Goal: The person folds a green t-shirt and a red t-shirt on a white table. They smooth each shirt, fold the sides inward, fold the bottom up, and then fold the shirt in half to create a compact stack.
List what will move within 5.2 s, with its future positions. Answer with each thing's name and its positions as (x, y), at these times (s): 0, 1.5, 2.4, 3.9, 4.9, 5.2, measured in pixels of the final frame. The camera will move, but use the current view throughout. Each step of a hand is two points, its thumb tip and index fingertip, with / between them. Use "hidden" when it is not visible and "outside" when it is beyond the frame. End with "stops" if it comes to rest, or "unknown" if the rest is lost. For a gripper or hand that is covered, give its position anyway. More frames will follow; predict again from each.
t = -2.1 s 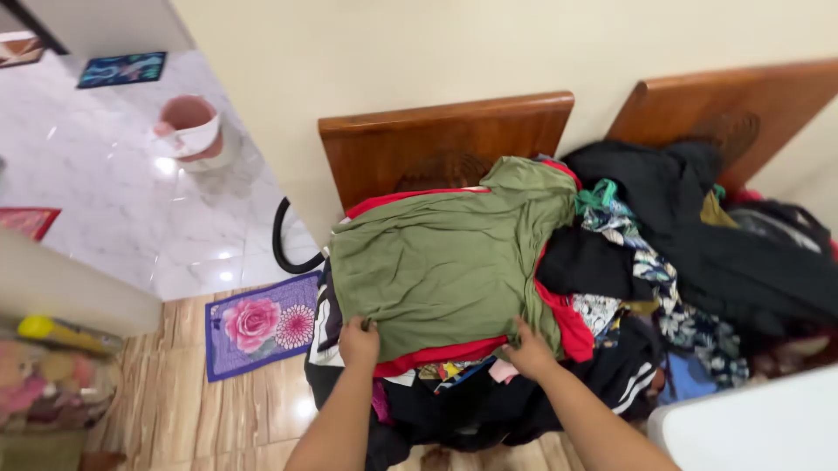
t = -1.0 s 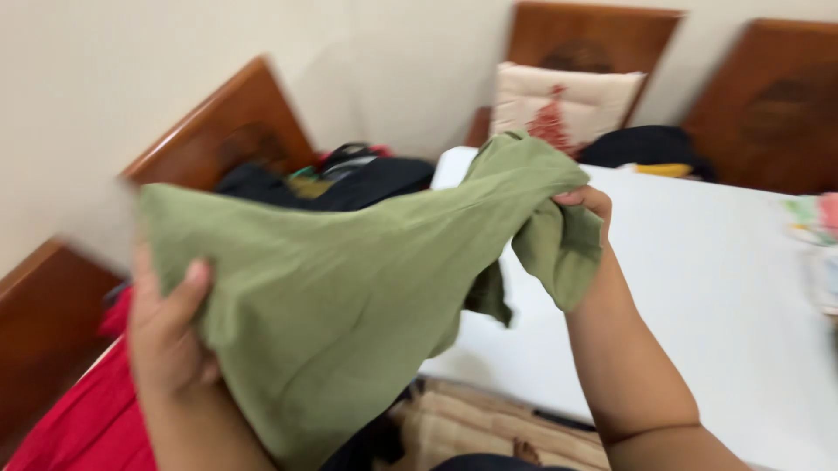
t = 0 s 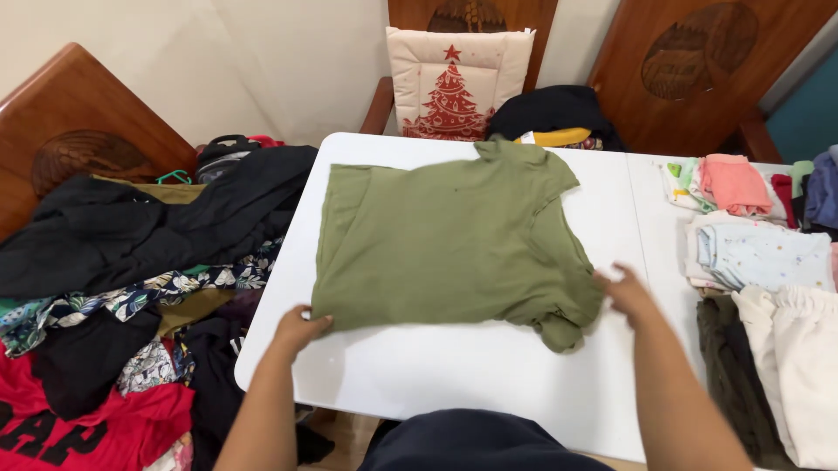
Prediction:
olive green t-shirt: (445, 246) (459, 286) (439, 234) (440, 252) (441, 248) (446, 248)
left hand: (330, 322)/(315, 307) (342, 218)/(334, 222) (416, 206)/(409, 184) (304, 321)/(297, 327) (550, 328)/(550, 320) (549, 295)/(546, 287)
right hand: (593, 275)/(613, 266) (561, 198)/(570, 189) (467, 195)/(465, 187) (573, 354)/(578, 356) (592, 328)/(590, 323) (573, 321)/(574, 306)

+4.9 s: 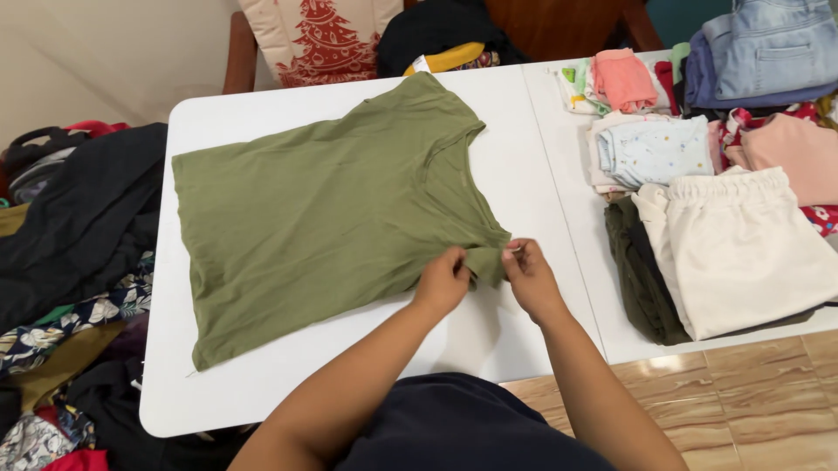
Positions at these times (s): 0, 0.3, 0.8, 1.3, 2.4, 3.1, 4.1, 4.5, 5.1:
olive green t-shirt: (334, 216) (336, 216) (345, 222) (348, 222) (375, 271) (358, 260) (347, 257) (345, 254) (371, 282)
left hand: (467, 268)/(466, 260) (457, 238)/(453, 230) (461, 360)/(461, 335) (191, 337)/(162, 355) (193, 207)/(197, 233) (301, 190)/(286, 169) (208, 332)/(190, 348) (199, 343)/(185, 356) (194, 256)/(172, 274)
right hand: (505, 258)/(504, 253) (485, 258)/(484, 241) (514, 343)/(505, 329) (492, 249)/(508, 251) (429, 118)/(449, 98) (318, 184)/(313, 158) (444, 263)/(456, 232) (501, 269)/(517, 272) (477, 170)/(503, 167)

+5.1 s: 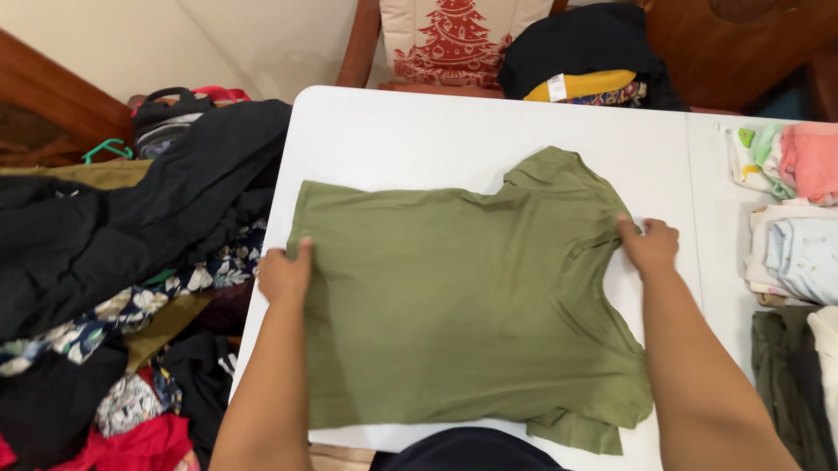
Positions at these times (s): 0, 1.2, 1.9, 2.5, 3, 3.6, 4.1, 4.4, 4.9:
olive green t-shirt: (465, 307) (507, 84) (475, 279) (479, 309) (480, 323) (487, 319) (462, 269) (459, 281) (461, 268)
left hand: (306, 247)/(282, 259) (198, 134)/(167, 81) (314, 363)/(323, 332) (298, 351)/(291, 337) (325, 253)/(316, 265) (335, 248)/(328, 252) (307, 190)/(298, 191) (411, 248)/(401, 223) (335, 314)/(342, 299)

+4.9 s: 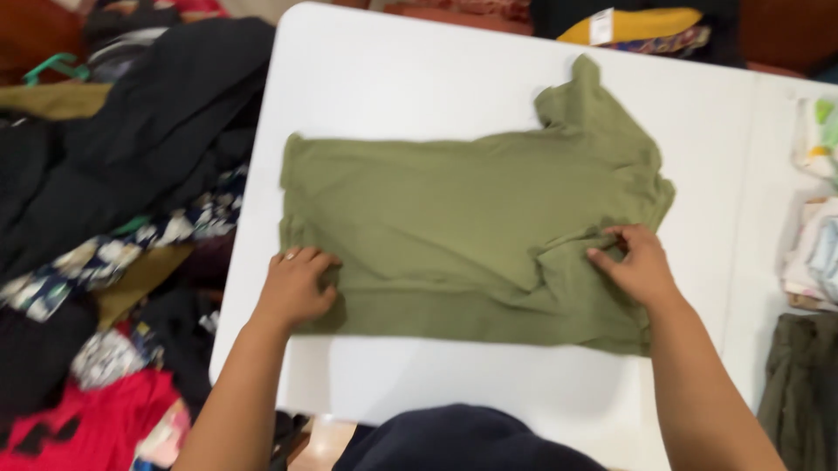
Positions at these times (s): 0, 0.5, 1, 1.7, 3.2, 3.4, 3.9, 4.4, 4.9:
olive green t-shirt: (471, 235) (461, 265) (455, 255) (443, 264) (443, 244) (445, 244) (457, 273) (500, 66) (426, 207)
left hand: (328, 284)/(335, 268) (306, 426)/(308, 403) (283, 365)/(265, 360) (267, 379)/(264, 375) (209, 312)/(202, 302) (222, 301)/(222, 297) (330, 356)/(328, 340) (139, 222)/(101, 189) (285, 359)/(288, 354)
right hand: (593, 248)/(609, 231) (628, 419)/(611, 400) (632, 356)/(657, 335) (635, 361)/(644, 348) (631, 262)/(634, 249) (645, 270)/(650, 251) (584, 328)/(592, 318) outside (642, 349)/(626, 342)

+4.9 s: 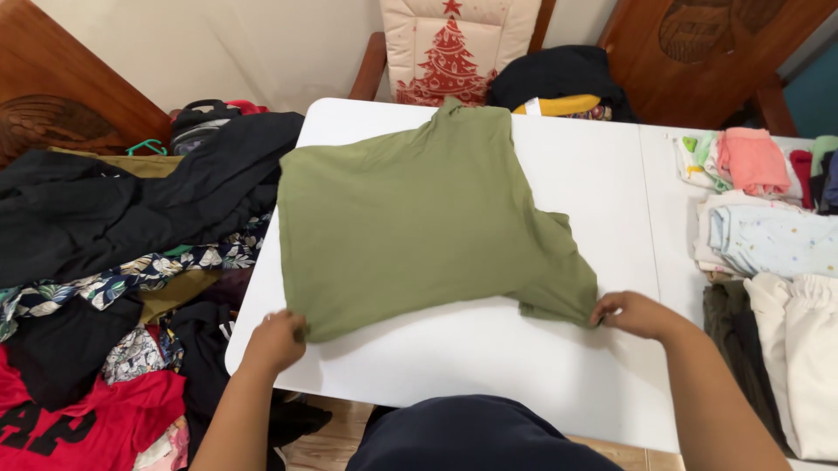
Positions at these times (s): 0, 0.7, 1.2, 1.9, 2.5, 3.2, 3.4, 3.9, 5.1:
olive green t-shirt: (419, 222) (425, 258) (422, 259) (427, 249) (433, 242) (427, 200) (423, 213) (422, 216) (427, 250)
left hand: (296, 339)/(300, 334) (355, 316)/(337, 290) (347, 272)/(332, 254) (356, 218)/(342, 197) (307, 169)/(287, 163) (382, 176)/(371, 150) (316, 183)/(298, 163) (353, 249)/(343, 224) (276, 354)/(280, 356)
right hand: (606, 325)/(593, 323) (592, 267)/(609, 267) (556, 220)/(562, 225) (558, 178)/(559, 160) (540, 136)/(551, 130) (439, 170)/(439, 140) (515, 148)/(531, 124) (536, 231)/(543, 205) (609, 283)/(589, 282)

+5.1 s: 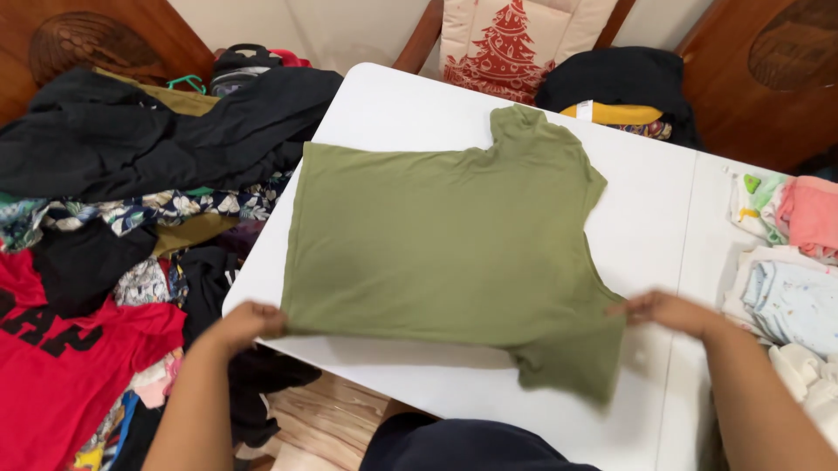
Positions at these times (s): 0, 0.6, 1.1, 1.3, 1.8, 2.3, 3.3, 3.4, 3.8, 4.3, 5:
olive green t-shirt: (445, 249) (443, 221) (438, 238) (440, 238) (437, 242) (437, 251) (449, 242) (450, 243) (444, 237) (442, 256) (442, 256)
left hand: (281, 322)/(284, 324) (298, 271)/(297, 251) (291, 298)/(298, 281) (281, 312)/(289, 290) (354, 267)/(353, 256) (521, 275)/(517, 269) (343, 186)/(334, 168) (342, 180)/(336, 171) (330, 176)/(329, 168) (312, 262)/(321, 252) (361, 243)/(356, 221)
right hand: (627, 319)/(606, 312) (597, 236)/(594, 241) (610, 284)/(608, 267) (614, 288)/(613, 269) (562, 270)/(578, 272) (567, 261)/(556, 245) (535, 165)/(553, 138) (532, 147)/(550, 123) (539, 151)/(548, 140) (590, 267)/(574, 254) (499, 224)/(496, 201)

